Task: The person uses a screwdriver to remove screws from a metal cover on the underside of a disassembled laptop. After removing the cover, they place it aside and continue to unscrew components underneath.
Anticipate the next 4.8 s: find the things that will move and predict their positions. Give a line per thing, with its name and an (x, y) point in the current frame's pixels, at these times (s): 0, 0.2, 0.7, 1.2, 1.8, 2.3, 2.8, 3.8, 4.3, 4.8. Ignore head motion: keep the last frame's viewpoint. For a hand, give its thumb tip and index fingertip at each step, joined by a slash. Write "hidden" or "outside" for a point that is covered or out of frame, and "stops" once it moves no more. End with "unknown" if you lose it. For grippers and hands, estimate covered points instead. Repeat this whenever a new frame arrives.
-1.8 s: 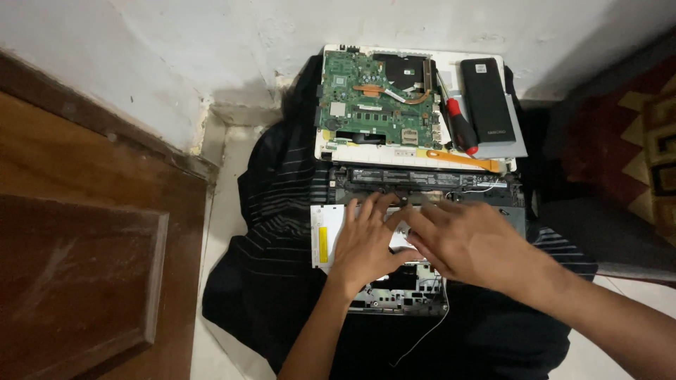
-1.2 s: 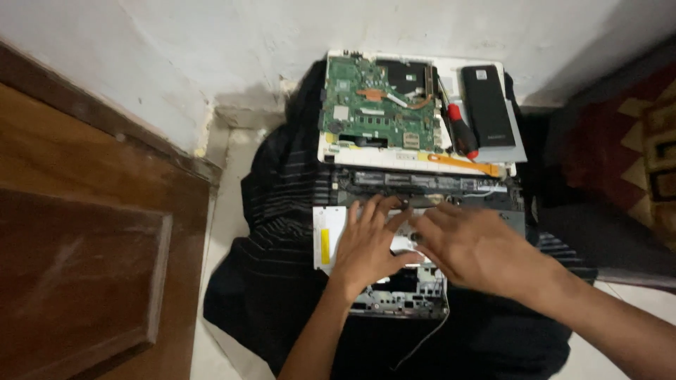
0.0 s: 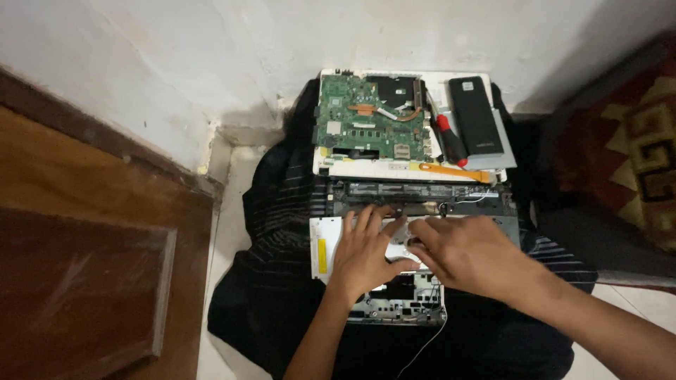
black and white screwdriver: (415, 243) (422, 242) (417, 241) (417, 244) (448, 250) (511, 281) (504, 304) (523, 305) (478, 270) (427, 258)
left hand: (417, 265)/(403, 218) (415, 266)/(403, 220) (415, 266)/(404, 219) (416, 263)/(400, 220) (418, 263)/(403, 217) (425, 248)/(417, 224) (499, 280)/(488, 279) (411, 242)/(399, 233) (404, 272)/(377, 227) (406, 275)/(388, 218)
right hand: (418, 251)/(421, 239) (420, 252)/(426, 236) (422, 251)/(424, 244) (425, 257)/(402, 221) (457, 262)/(460, 244) (528, 294)/(533, 286) (518, 313)/(520, 301) (534, 314)/(538, 303) (486, 284)/(490, 264) (436, 275)/(436, 253)

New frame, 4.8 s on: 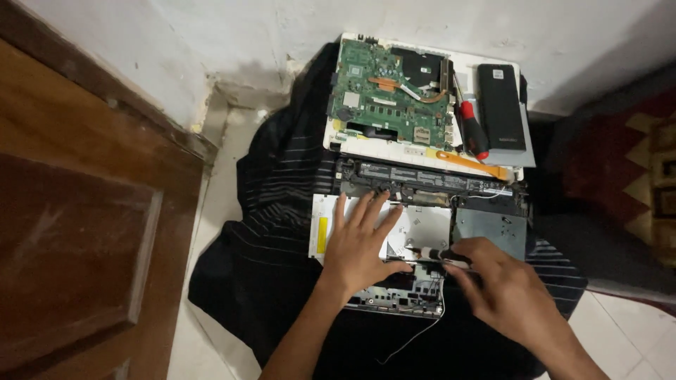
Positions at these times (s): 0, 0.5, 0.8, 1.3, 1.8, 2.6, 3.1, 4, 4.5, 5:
black and white screwdriver: (441, 255) (432, 252) (428, 251) (412, 251) (403, 251) (409, 252) (409, 248) (411, 257) (422, 251) (420, 252)
right hand: (450, 274)/(452, 252) (439, 271)/(442, 248) (436, 269)/(437, 247) (415, 268)/(413, 248) (447, 276)/(409, 254) (412, 265)/(414, 251) (411, 273)/(404, 234) (430, 273)/(404, 248) (411, 275)/(425, 236) (432, 268)/(414, 247)

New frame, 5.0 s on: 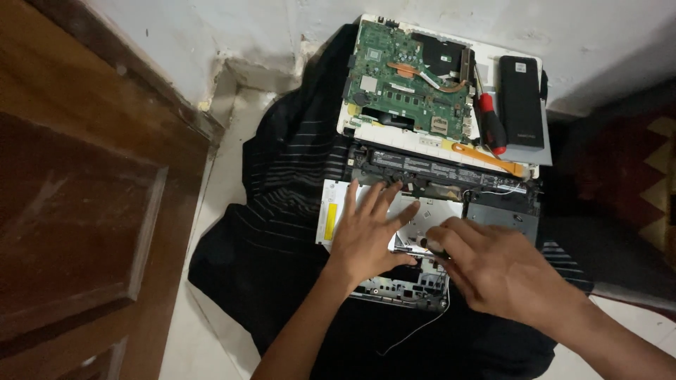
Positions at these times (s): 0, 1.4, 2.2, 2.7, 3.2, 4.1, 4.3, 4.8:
black and white screwdriver: (435, 246) (436, 245) (439, 243) (443, 245) (467, 246) (520, 290) (520, 290) (530, 297)
left hand: (419, 262)/(421, 203) (419, 263)/(417, 206) (419, 263)/(420, 202) (419, 264)/(418, 204) (416, 264)/(418, 204) (493, 270)/(494, 257) (490, 268)/(485, 266) (465, 261)/(463, 246)
right hand: (445, 263)/(430, 240) (461, 264)/(427, 230) (440, 256)/(440, 236) (444, 257)/(443, 241) (478, 265)/(478, 243) (530, 301)/(536, 290) (528, 300)/(534, 288) (539, 308)/(547, 298)

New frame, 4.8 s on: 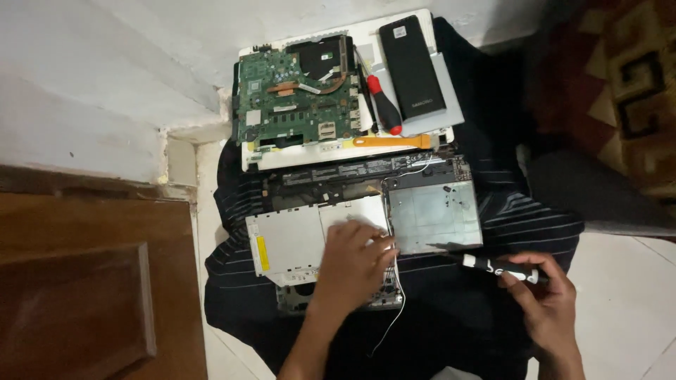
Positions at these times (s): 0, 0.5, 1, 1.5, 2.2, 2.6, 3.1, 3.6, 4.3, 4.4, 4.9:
black and white screwdriver: (492, 266) (508, 265) (502, 271) (498, 271) (499, 271) (510, 273) (535, 286) (537, 286) (536, 285) (536, 285) (522, 284)
left hand: (395, 252)/(394, 236) (453, 367)/(460, 355) (455, 316)/(428, 267) (462, 311)/(427, 263) (445, 273)/(454, 249) (454, 297)/(461, 258) (405, 257)/(414, 235) (411, 259)/(422, 237) (408, 249)/(416, 238) (406, 249)/(416, 239) (385, 255)/(385, 240)
right hand: (504, 275)/(510, 262) (523, 273)/(532, 260) (512, 281)/(522, 268) (508, 280)/(517, 267) (509, 278)/(519, 268) (519, 281)/(531, 270) (543, 290)/(559, 279) (548, 290)/(563, 281) (542, 289)/(561, 281) (540, 290)/(559, 281) (529, 290)/(548, 280)

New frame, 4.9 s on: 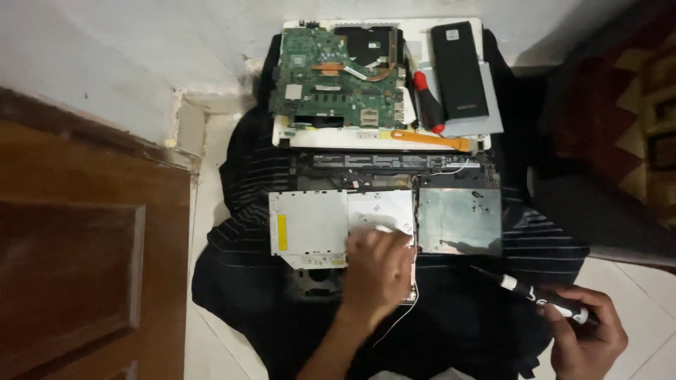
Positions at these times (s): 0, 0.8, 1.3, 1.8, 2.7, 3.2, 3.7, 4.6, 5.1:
black and white screwdriver: (536, 296) (403, 250) (402, 247) (401, 250) (388, 251) (380, 245) (375, 249) (381, 245) (381, 242)
left hand: (409, 251)/(411, 237) (372, 250)/(378, 217) (368, 243)/(367, 196) (353, 245)/(368, 199) (359, 238)/(367, 199) (362, 238)/(367, 196) stops
right hand: (543, 302)/(562, 294) (410, 260)/(417, 244) (408, 260)/(417, 242) (408, 261)/(418, 243) (380, 267)/(400, 249) (374, 263)/(392, 243) (384, 267)/(369, 241) (395, 266)/(378, 239) (383, 250)/(380, 235)

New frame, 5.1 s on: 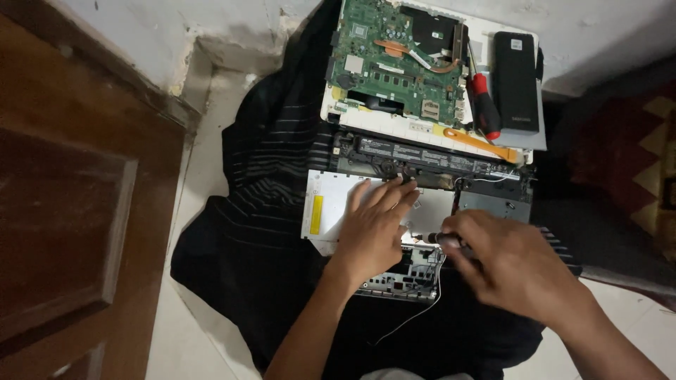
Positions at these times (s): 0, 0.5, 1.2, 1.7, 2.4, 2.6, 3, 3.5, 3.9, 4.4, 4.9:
black and white screwdriver: (447, 241) (442, 244) (434, 246) (447, 249) (446, 243) (448, 250) (467, 247) (555, 269) (532, 282) (532, 282) (540, 287)
left hand: (404, 233)/(418, 192) (402, 231)/(416, 192) (402, 232)/(416, 191) (401, 234)/(417, 194) (402, 233)/(417, 193) (404, 232)/(415, 194) (403, 233)/(416, 195) (429, 231)/(438, 207) (483, 264)/(480, 250) (474, 252)/(475, 255) (469, 245)/(474, 241)
right hand: (448, 249)/(447, 234) (435, 261)/(447, 238) (442, 259)/(448, 260) (434, 271)/(449, 235) (434, 257)/(452, 237) (446, 263)/(450, 237) (461, 260)/(469, 238) (548, 269)/(567, 263) (539, 285)/(553, 280) (538, 286)/(553, 280) (547, 291)/(561, 286)

